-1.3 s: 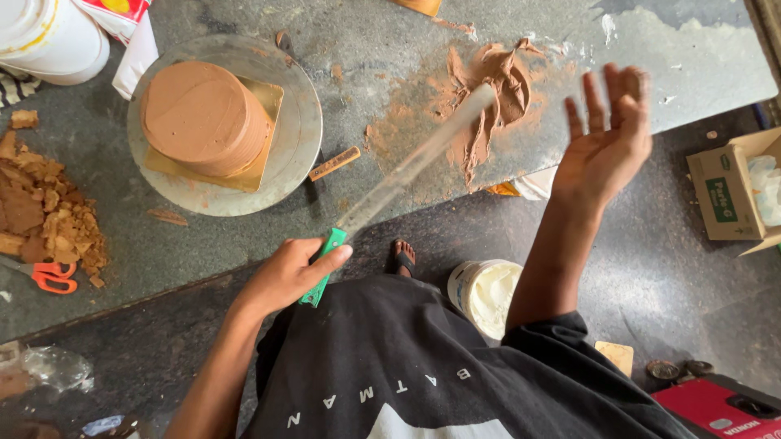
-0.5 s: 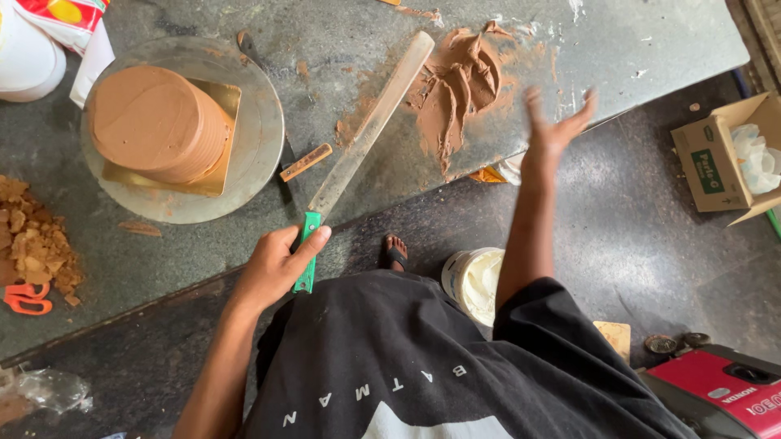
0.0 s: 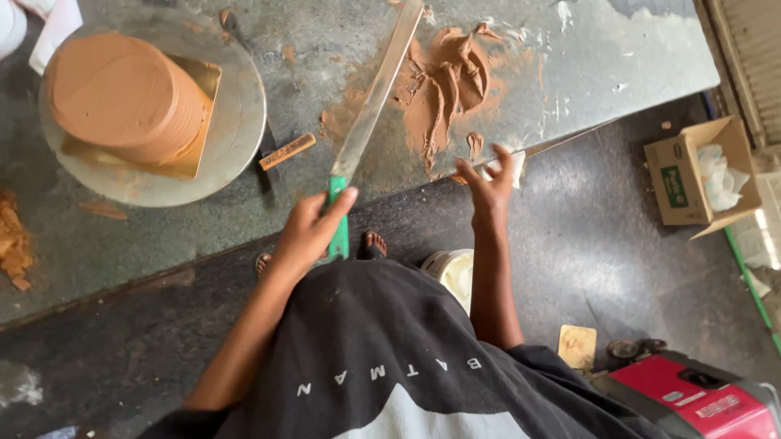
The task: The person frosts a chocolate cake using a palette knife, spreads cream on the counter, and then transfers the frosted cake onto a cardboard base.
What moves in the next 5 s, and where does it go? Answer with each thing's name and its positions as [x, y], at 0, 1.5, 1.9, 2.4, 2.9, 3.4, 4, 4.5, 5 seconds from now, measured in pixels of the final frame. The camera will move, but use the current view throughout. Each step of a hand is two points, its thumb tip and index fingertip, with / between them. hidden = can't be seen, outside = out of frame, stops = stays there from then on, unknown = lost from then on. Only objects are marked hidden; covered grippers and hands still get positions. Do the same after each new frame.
green-handled palette knife: [362, 132] [449, 155] [443, 185] [427, 170] [393, 201] [409, 157] [509, 166] [478, 262] [441, 254]
wooden-handled serrated knife: [266, 137] [266, 137] [269, 202] [262, 207] [248, 221] [243, 205] [53, 34] stops
left hand: [351, 195]/[344, 222] [322, 185]/[303, 160] [315, 192]/[297, 190] [305, 197]/[295, 189] [311, 206]/[301, 197] [297, 199]/[287, 190] [368, 135]/[360, 117] [421, 145]/[411, 130] [337, 157]/[337, 131]
right hand: [460, 165]/[496, 147] [443, 201]/[457, 180] [449, 207]/[453, 185] [426, 188]/[427, 167] [407, 215]/[402, 195] [422, 188]/[409, 167] [506, 197]/[514, 175] [477, 277]/[481, 266] unknown

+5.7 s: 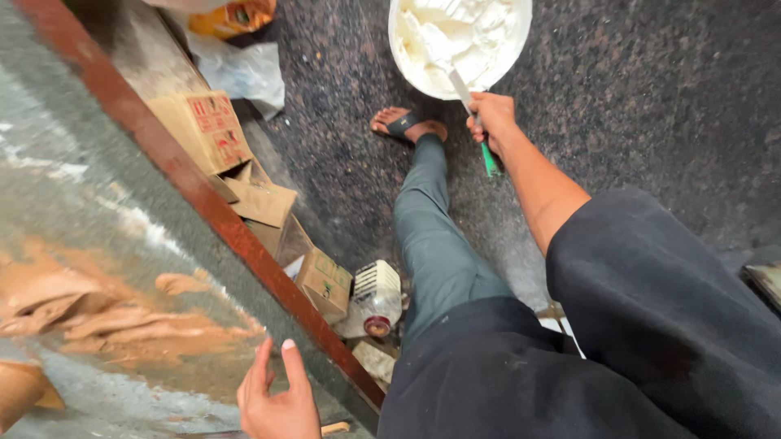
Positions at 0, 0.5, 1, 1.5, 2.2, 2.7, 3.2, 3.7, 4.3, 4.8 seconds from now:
green-handled palette knife: [461, 90] [416, 81] outside [272, 394] [293, 394] [307, 321] [275, 354] [271, 366] [281, 339] [289, 377]
wooden-handled serrated knife: [330, 429] [330, 429] [330, 429] [330, 429] [330, 429] [330, 429] [256, 413] [292, 422] [294, 401] [294, 401]
left hand: [288, 345]/[265, 343] [243, 409]/[222, 400] [304, 411]/[295, 402] [296, 429]/[281, 432] [214, 383]/[210, 380] [310, 410]/[298, 413] [334, 395]/[299, 396] [350, 415]/[318, 427] [315, 405]/[305, 403] [312, 405]/[302, 401]
right hand: [471, 104]/[465, 94] [442, 115]/[425, 85] outside [349, 405]/[309, 398] [348, 411]/[310, 394] [364, 338]/[319, 315] [311, 359]/[268, 351] [303, 364]/[270, 365] [314, 352]/[294, 333] [311, 388]/[294, 369]

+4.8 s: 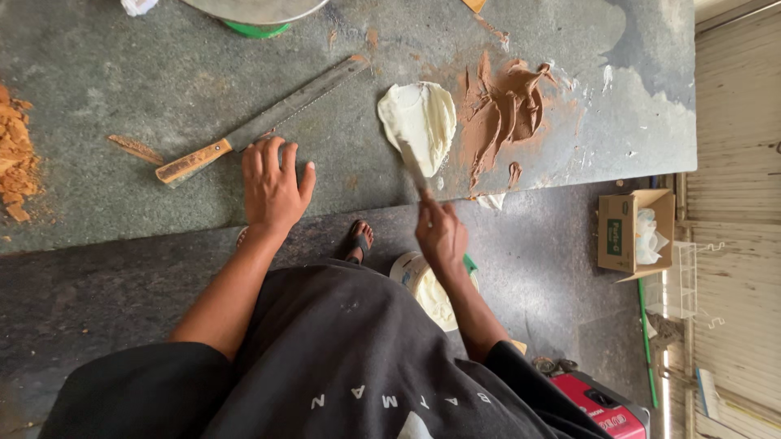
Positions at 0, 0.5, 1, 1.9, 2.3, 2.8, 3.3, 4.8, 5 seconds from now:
green-handled palette knife: [422, 185] [438, 192] [442, 171] [406, 155] [440, 156] [427, 167] [447, 174] [473, 162] [445, 190]
wooden-handled serrated knife: [262, 123] [262, 123] [252, 117] [147, 146] stops
left hand: [309, 163]/[291, 145] [308, 165]/[290, 147] [231, 155]/[210, 150] [271, 134]/[255, 120] [280, 143]/[262, 133] [279, 146]/[262, 134] [273, 148]/[255, 136] [267, 140]/[247, 131] [268, 140]/[249, 132]
right hand: [422, 201]/[424, 189] [443, 214]/[444, 207] [438, 186]/[443, 180] [415, 179]/[418, 172] [438, 174]/[441, 165] [430, 187]/[435, 182] [444, 191]/[449, 182] [475, 197]/[481, 174] [445, 218]/[451, 199]

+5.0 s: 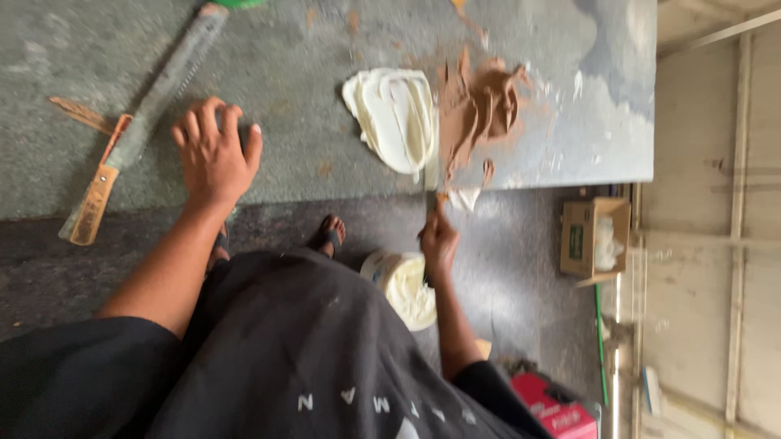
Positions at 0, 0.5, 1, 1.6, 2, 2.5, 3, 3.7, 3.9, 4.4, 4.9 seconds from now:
green-handled palette knife: [432, 185] [384, 164] [433, 163] [369, 183] [421, 176] [411, 167] [426, 174] [388, 171] [422, 182] [394, 165] [402, 167]
left hand: [254, 123]/[233, 112] [253, 126]/[232, 113] [247, 128]/[227, 117] [248, 131]/[229, 117] [252, 126]/[231, 114] [251, 126]/[231, 113] [246, 130]/[228, 118] [226, 109]/[203, 90] [230, 108]/[209, 87] [232, 107]/[210, 84] [233, 102]/[210, 80]
right hand: [431, 213]/[438, 194] [392, 190]/[395, 166] [430, 184]/[439, 168] [383, 206]/[380, 184] [428, 205]/[433, 185] [413, 190]/[420, 172] [425, 198]/[426, 191] [395, 193]/[396, 187] [420, 200]/[417, 191] [394, 188]/[394, 176] [397, 188]/[394, 176]

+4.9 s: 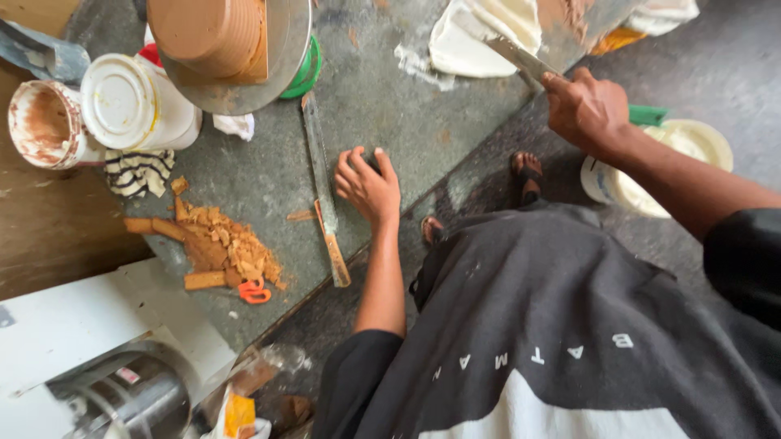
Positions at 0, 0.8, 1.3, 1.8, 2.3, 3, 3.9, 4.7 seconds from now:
green-handled palette knife: [537, 69] [516, 92] [544, 69] [539, 81] [488, 122] [555, 55] [532, 60] [515, 95]
right hand: [546, 94]/[538, 84] [525, 104]/[515, 94] [575, 94]/[556, 79] [565, 114]/[557, 89] [512, 140]/[498, 117] [576, 88]/[570, 60] [554, 88]/[546, 63] [542, 108]/[524, 91]

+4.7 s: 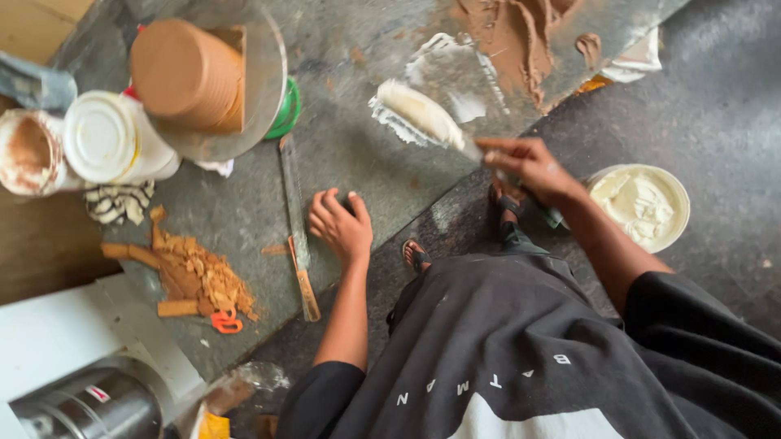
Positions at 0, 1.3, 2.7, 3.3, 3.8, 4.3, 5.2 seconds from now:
green-handled palette knife: [470, 149] [468, 145] [465, 122] outside [551, 45] [514, 122] [449, 152]
left hand: [352, 194]/[334, 191] [360, 184]/[342, 181] [376, 188]/[363, 186] [367, 175]/[354, 176] [368, 173]/[355, 176] [385, 191]/[371, 190] [384, 211]/[375, 207]
right hand: [493, 163]/[479, 145] [508, 164]/[485, 145] [495, 130]/[480, 116] [631, 22]/outside [584, 90]/[568, 59] [543, 150]/[529, 109] [442, 185]/[424, 146]

